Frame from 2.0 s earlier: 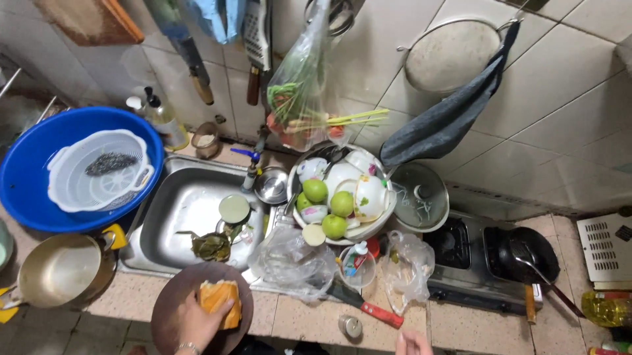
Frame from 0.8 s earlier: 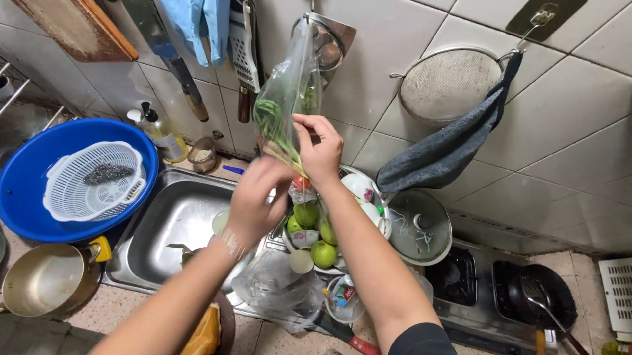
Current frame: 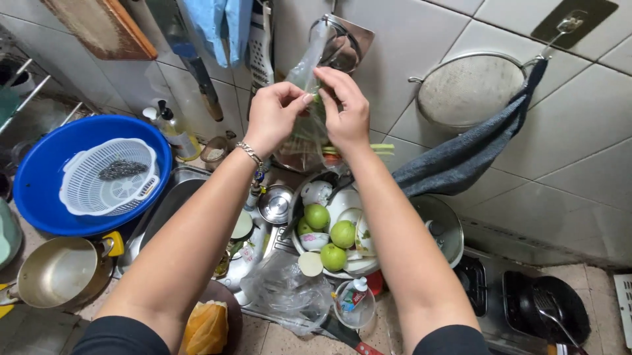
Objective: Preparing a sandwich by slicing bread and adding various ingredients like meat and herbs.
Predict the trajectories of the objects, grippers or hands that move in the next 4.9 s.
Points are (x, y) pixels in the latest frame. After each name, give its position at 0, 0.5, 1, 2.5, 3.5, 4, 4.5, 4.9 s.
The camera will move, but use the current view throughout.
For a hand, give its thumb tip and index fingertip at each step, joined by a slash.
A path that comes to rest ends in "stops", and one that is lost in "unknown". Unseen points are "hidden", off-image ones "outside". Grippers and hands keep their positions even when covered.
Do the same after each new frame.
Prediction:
clear plastic bag of greens and lemongrass: (306, 123) (314, 124) (317, 103) (310, 150) stops
bunch of green herbs: (313, 103) (321, 116) (312, 101) (411, 337) outside outside (274, 343) outside
left hand: (311, 97)/(312, 97) (305, 98)/(301, 108) (328, 125)/(299, 83) outside/(424, 309) outside outside outside outside
right hand: (319, 84)/(314, 69) (330, 99)/(337, 106) (324, 100)/(324, 95) (433, 331)/(444, 322) (305, 354)/(281, 324) (280, 324)/(267, 312) (295, 306)/(283, 296) (274, 334)/(267, 318)

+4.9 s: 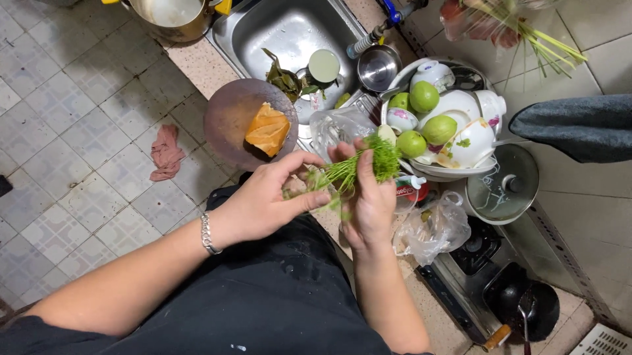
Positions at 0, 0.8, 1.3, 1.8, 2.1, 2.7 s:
bunch of green herbs: (354, 169) (336, 165) (301, 171) (296, 249) (426, 223) (361, 178)
torn-off herb sprigs: hidden hidden hidden hidden (209, 97) (301, 40)
left hand: (330, 201)/(325, 169) (315, 174)/(306, 193) (303, 176)/(286, 192) (296, 256)/(278, 246) (197, 37)/(205, 100) (308, 40)/(244, 8)
right hand: (368, 154)/(356, 143) (352, 165)/(379, 134) (305, 172)/(299, 153) (318, 249)/(331, 260) (438, 208)/(418, 210) (391, 176)/(369, 148)

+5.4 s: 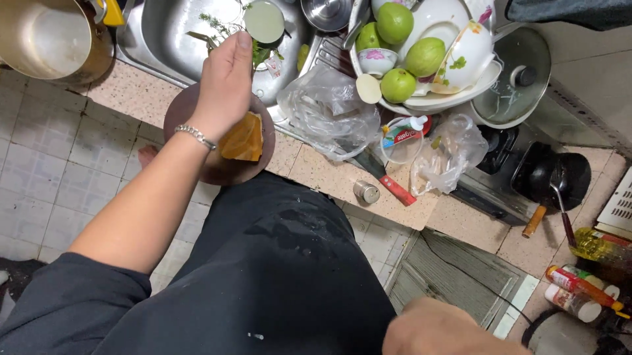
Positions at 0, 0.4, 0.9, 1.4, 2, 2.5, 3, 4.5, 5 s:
bunch of green herbs: hidden (407, 184) (377, 159) (366, 160) (398, 172) (424, 146) outside hidden hidden
left hand: (246, 34)/(244, 71) (244, 51)/(241, 73) (273, 80)/(275, 87) (369, 155)/(372, 147) outside outside outside outside (240, 108)/(240, 90)

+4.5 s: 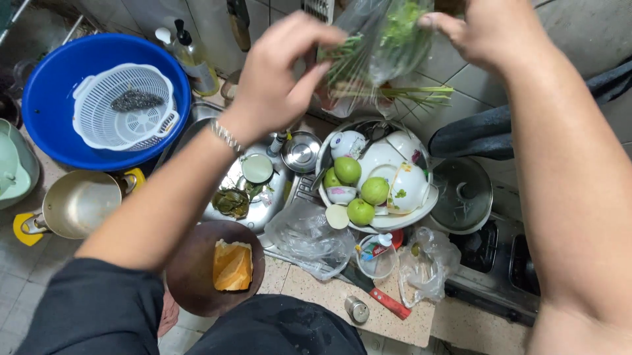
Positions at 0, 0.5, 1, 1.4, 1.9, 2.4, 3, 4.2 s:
baguette sandwich: (232, 265) (244, 264) (239, 261) (262, 287) outside outside (279, 317) (311, 274)
clear plastic bag of greens and lemongrass: (375, 51) (361, 94) (361, 94) hidden hidden hidden hidden hidden
small metal seasoning shaker: (357, 310) (357, 310) (357, 310) (357, 310) (357, 310) (357, 310) (357, 304) outside
left hand: (324, 62)/(341, 49) (235, 243)/(235, 228) (246, 267)/(218, 252) (270, 299)/(254, 268) outside outside (273, 333)/(283, 304) (289, 280)/(304, 267)

